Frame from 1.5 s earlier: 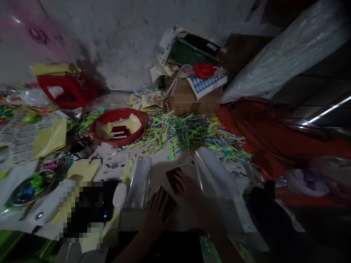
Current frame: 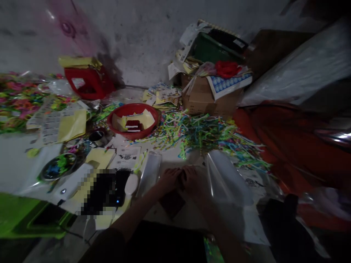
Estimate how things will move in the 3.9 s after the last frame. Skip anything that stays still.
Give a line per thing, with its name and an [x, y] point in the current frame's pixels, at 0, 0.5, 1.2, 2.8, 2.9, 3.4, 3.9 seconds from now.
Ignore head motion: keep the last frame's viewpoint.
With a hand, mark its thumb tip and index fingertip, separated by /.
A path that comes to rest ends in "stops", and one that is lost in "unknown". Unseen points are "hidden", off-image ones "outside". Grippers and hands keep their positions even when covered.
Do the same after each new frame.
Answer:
dark red sticker sheet: [183, 178] [181, 178] [177, 182] stops
left hand: [178, 182]/[183, 170] [146, 186]/[148, 176] [163, 228]/[167, 208] [178, 206]/[180, 191] [178, 206]/[180, 191] [180, 207]/[180, 191] [181, 207]/[180, 191]
right hand: [183, 173]/[181, 169] [182, 173]/[181, 169] [179, 179]/[177, 171] [179, 158]/[176, 159] [177, 161]/[174, 163] [178, 164]/[179, 170] [173, 170]/[176, 175]

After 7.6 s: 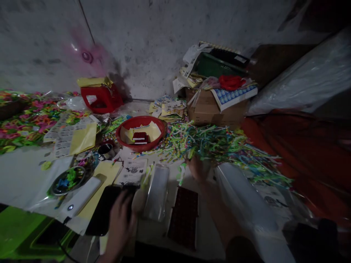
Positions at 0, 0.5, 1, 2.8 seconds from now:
left hand: [134, 210]/[132, 195] [183, 225]/[185, 208] [182, 225]/[183, 206] [180, 222]/[181, 204]
right hand: [187, 159]/[192, 157] [198, 175]/[199, 178] [189, 186]/[186, 188] [184, 185]/[187, 189]

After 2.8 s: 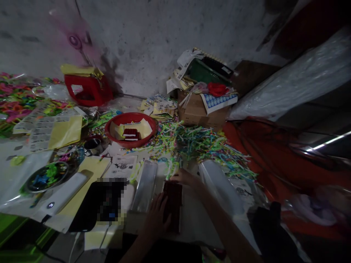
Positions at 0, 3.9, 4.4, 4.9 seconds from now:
bunch of colorful plastic toy sticks: hidden [227, 145] [231, 150] [236, 157]

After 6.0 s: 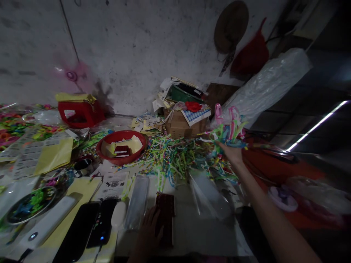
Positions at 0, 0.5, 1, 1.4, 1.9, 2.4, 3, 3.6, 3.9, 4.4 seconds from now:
bunch of colorful plastic toy sticks: [228, 133] [219, 173] [162, 226] [139, 229] [133, 212] [131, 189] [132, 185] [130, 190] stops
blue and white plastic toy stick: hidden hidden hidden hidden hidden hidden [140, 182] [165, 220] [166, 215] [167, 192]
left hand: [157, 224]/[160, 210] [167, 204]/[165, 186] [147, 239]/[157, 218] [132, 258]/[133, 247] [131, 210]/[127, 210] [131, 178]/[129, 180] [130, 181]/[124, 173] [157, 236]/[164, 229] [155, 232]/[161, 223] [145, 227]/[156, 217]
right hand: [216, 141]/[220, 141] [214, 182]/[214, 176] outside/[163, 258] outside/[134, 251] [127, 221]/[129, 209] [137, 180]/[136, 181] [142, 181]/[141, 182] [164, 221]/[161, 216] [160, 218]/[162, 224] [162, 193]/[163, 198]

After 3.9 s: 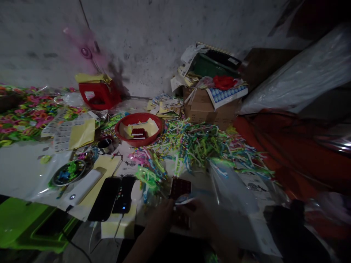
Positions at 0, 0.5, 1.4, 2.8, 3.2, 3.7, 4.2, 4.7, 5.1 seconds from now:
black smartphone: [104, 199] [104, 199] [104, 199] [104, 199] [104, 199] [109, 193] [109, 193] [107, 195] [106, 198]
blue and white plastic toy stick: [184, 200] [184, 178] [178, 168] stops
blue and white plastic toy stick: hidden hidden [177, 195] [171, 201] [170, 193] [189, 185] [190, 182] [185, 175] [184, 172]
left hand: [172, 212]/[178, 206] [162, 206]/[171, 198] [182, 211]/[188, 213] [163, 210]/[171, 210] [150, 208]/[155, 197] [115, 191]/[104, 182] [115, 191]/[104, 181] [115, 191]/[102, 181] [105, 190]/[102, 183]
right hand: [178, 203]/[179, 208] [179, 178]/[179, 182] [177, 176]/[179, 178] [175, 199]/[175, 197] [176, 206]/[174, 202] [182, 185]/[181, 187] [183, 183]/[182, 186] [181, 179]/[183, 181] [181, 179]/[184, 182]

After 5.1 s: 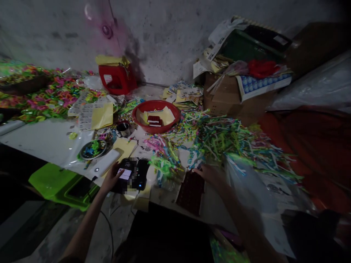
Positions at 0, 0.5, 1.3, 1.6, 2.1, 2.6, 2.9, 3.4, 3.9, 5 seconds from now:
blue and white plastic toy stick: hidden hidden [174, 167] [179, 168] [193, 180] [214, 176] [210, 172] [203, 163] [201, 160] hidden
left hand: [124, 169]/[120, 162] [121, 168]/[121, 162] [137, 172]/[136, 165] [167, 171]/[169, 171] [193, 191]/[193, 195] [158, 197]/[155, 195] [161, 197]/[157, 195] [163, 197]/[162, 197] [159, 205]/[156, 210] [159, 200]/[158, 197]
right hand: [195, 169]/[198, 172] [196, 169]/[199, 173] [178, 172]/[177, 172] [183, 172]/[182, 170] [187, 200]/[186, 197] [207, 176]/[206, 179] [200, 173]/[201, 176] [199, 171]/[202, 173] [199, 170]/[200, 170] unknown

